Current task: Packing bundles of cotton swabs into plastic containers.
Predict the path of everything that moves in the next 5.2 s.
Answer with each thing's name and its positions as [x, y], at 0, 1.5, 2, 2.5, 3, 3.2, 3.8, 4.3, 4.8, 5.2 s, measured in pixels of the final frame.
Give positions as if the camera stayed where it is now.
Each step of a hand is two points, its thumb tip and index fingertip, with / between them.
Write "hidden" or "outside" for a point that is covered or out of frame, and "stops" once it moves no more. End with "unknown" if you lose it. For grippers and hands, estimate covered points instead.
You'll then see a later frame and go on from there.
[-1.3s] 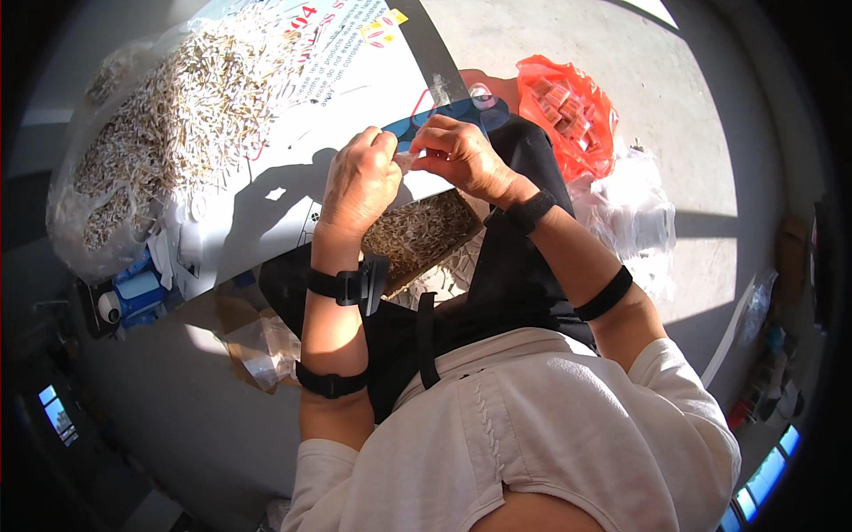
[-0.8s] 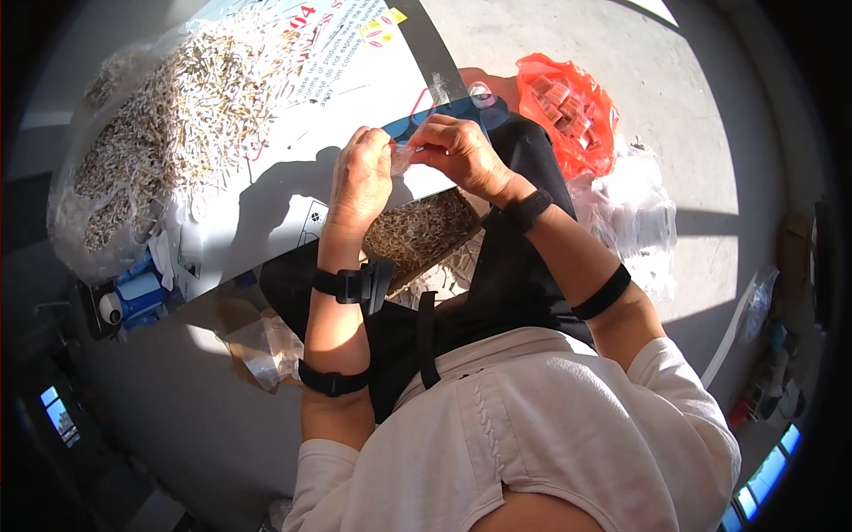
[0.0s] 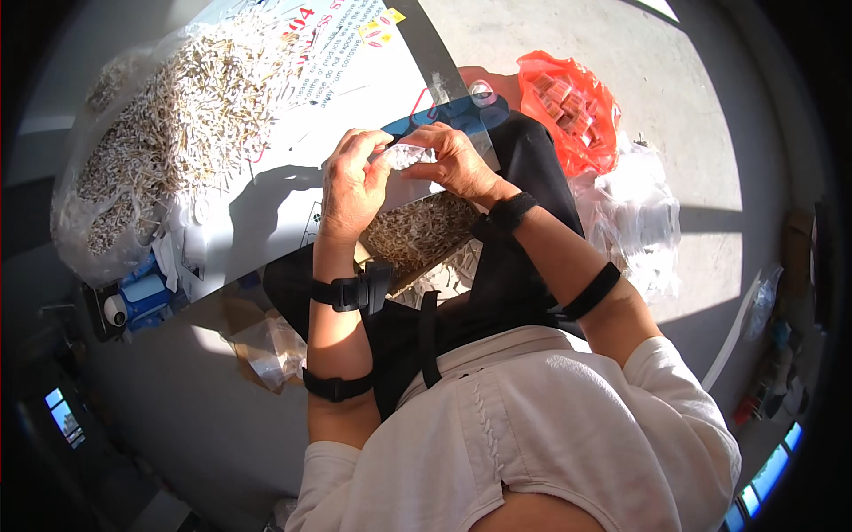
left hand: [387, 154]/[388, 144] [388, 167]/[391, 164] [389, 177]/[397, 165] [382, 159]/[384, 152] [386, 164]/[389, 158] [403, 169]/[400, 155] [395, 165]/[397, 159] [371, 163]/[375, 156] [376, 171]/[379, 156] [378, 170]/[380, 160]
right hand: [406, 181]/[398, 153] [421, 163]/[422, 158] [417, 168]/[413, 159] [413, 151]/[418, 144] [412, 155]/[417, 146] [414, 163]/[416, 155] [413, 159]/[419, 155] [407, 149]/[414, 144] [408, 159]/[414, 153] [413, 155]/[416, 149]

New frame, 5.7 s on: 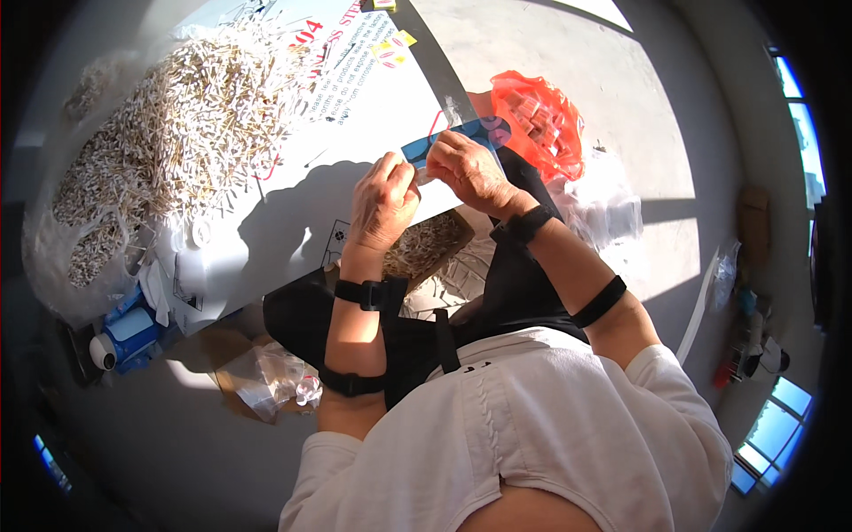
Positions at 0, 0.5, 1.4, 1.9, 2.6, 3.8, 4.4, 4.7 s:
small clear packet of cotton swabs: [422, 177] [413, 175] [428, 194] [429, 206] [484, 274] [515, 357] [493, 310] [494, 318]
left hand: [405, 182]/[407, 176] [404, 178]/[401, 171] [421, 208]/[420, 202] [449, 209]/[432, 190] [530, 276]/[509, 248] [553, 364]/[542, 349] [484, 338]/[453, 310] [505, 326]/[493, 306]
right hand: [431, 173]/[436, 166] [417, 171]/[418, 161] [443, 172]/[433, 201] [446, 223]/[432, 218] [476, 271]/[462, 249] [505, 346]/[487, 323] [512, 322]/[497, 286] [509, 336]/[501, 297]

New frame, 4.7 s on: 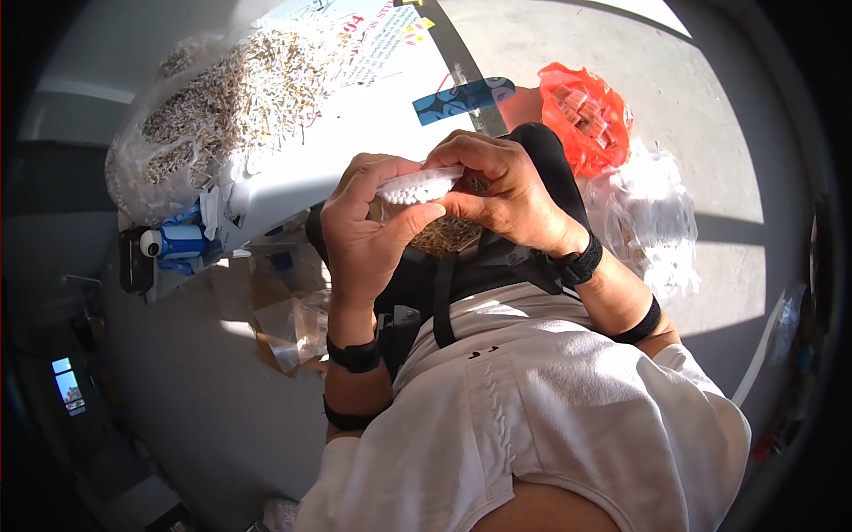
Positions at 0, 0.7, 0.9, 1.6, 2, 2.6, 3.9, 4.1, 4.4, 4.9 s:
small clear packet of cotton swabs: [418, 188] [414, 190] [420, 184] [434, 184] [437, 196] [425, 137] stops
left hand: [435, 204]/[414, 172] [432, 198]/[410, 181] [440, 195]/[422, 175] [443, 194]/[429, 170] [446, 203]/[433, 177] [433, 139]/[422, 129] [423, 146]/[423, 135] stops
right hand: [433, 209]/[430, 171] [426, 209]/[421, 183] [427, 204]/[428, 182] [440, 196]/[437, 167] [453, 196]/[442, 167] [438, 136]/[431, 124] [444, 143]/[436, 129] stops

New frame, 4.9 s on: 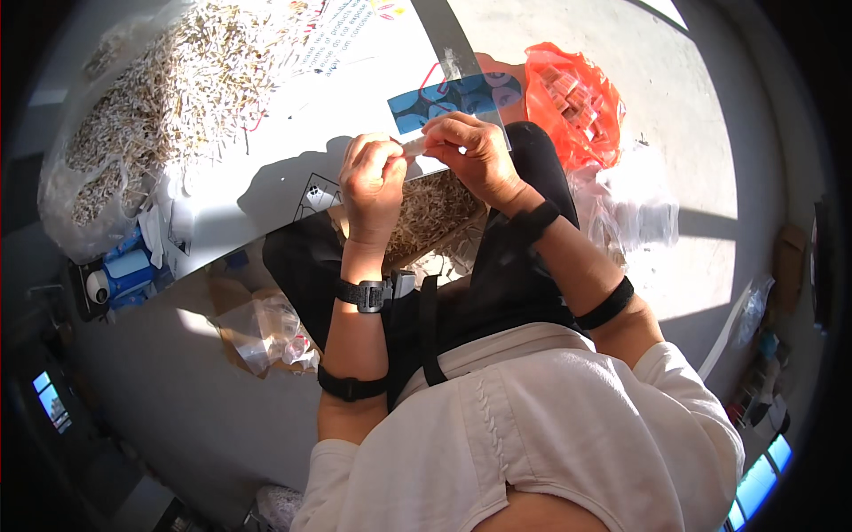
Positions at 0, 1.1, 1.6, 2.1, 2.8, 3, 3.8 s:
small clear packet of cotton swabs: [413, 149] [415, 148] [407, 148] [414, 148] [382, 181] [399, 177] [428, 217]
left hand: [402, 160]/[399, 153] [397, 145]/[411, 139] [398, 149]/[399, 143] [394, 155]/[397, 149] [363, 155]/[374, 150] [409, 180]/[389, 160] [459, 230]/[437, 197]
right hand: [428, 153]/[428, 141] [415, 144]/[416, 142] [421, 142]/[421, 141] [423, 145]/[426, 143] [424, 198]/[425, 187] [428, 197]/[429, 159] [432, 210]/[426, 189]

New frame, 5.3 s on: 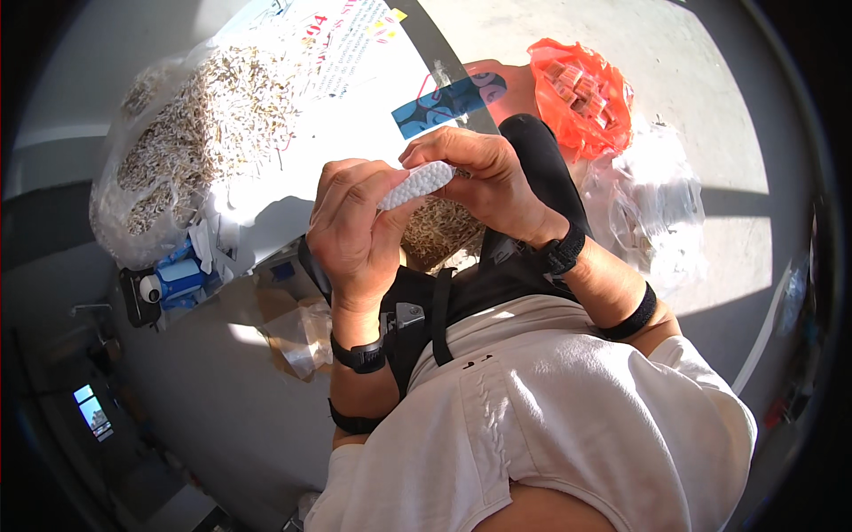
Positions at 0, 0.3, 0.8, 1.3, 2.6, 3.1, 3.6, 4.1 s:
small clear packet of cotton swabs: [417, 185] [415, 187] [424, 182] [412, 174] [417, 146] [424, 156] [429, 154] [430, 154]
left hand: [425, 196]/[403, 173] [433, 188]/[413, 163] [448, 186]/[426, 163] [413, 184]/[414, 153] [414, 158]/[392, 142] [427, 168]/[409, 136] [422, 160]/[411, 143] [404, 146]/[410, 140]
right hand: [420, 189]/[411, 165] [426, 189]/[413, 165] [423, 189]/[409, 163] [419, 182]/[411, 161] [438, 161]/[433, 146] [433, 172]/[432, 152] [438, 166]/[436, 147] [457, 133]/[438, 138]

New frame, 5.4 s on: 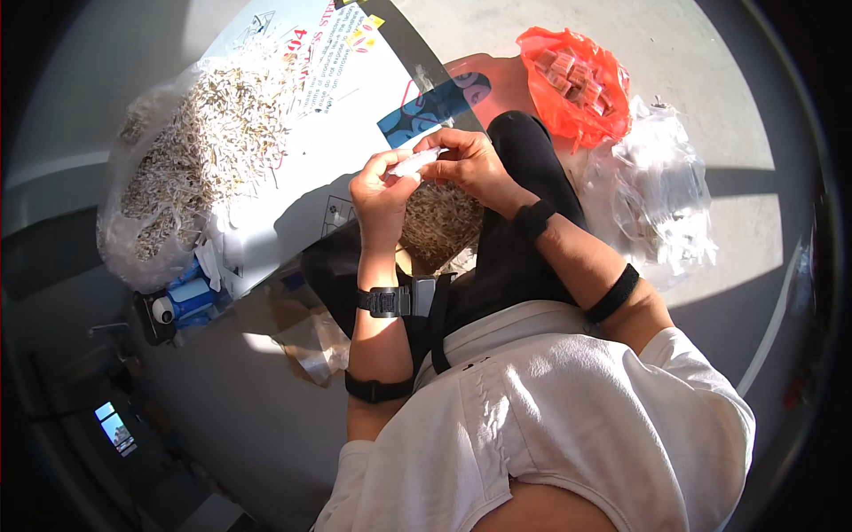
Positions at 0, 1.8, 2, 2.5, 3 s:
small clear packet of cotton swabs: [417, 162] [414, 144] stops
left hand: [413, 174]/[409, 155] [407, 158]/[400, 141] [407, 153]/[398, 143] [401, 144]/[400, 143] [400, 154]/[399, 141]
right hand: [420, 169]/[416, 156] [427, 149]/[417, 132] [427, 144]/[421, 132] stops

